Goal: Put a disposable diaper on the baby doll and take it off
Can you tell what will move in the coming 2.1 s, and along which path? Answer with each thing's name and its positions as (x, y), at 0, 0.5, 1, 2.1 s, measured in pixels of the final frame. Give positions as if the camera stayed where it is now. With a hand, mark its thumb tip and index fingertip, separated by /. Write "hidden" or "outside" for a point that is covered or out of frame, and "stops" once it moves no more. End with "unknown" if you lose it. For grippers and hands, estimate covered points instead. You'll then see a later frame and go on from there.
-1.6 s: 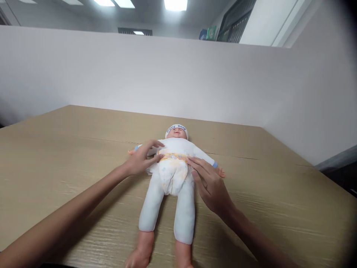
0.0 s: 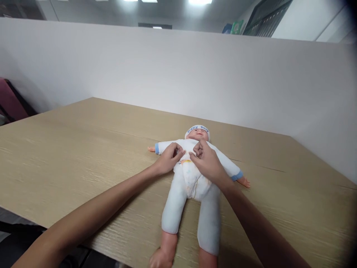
left hand: (185, 149)/(181, 152) (193, 207)/(186, 204) (191, 195)/(180, 184) (187, 195)/(177, 193)
right hand: (192, 152)/(188, 139) (201, 207)/(202, 206) (196, 201)/(197, 197) (194, 210)/(194, 200)

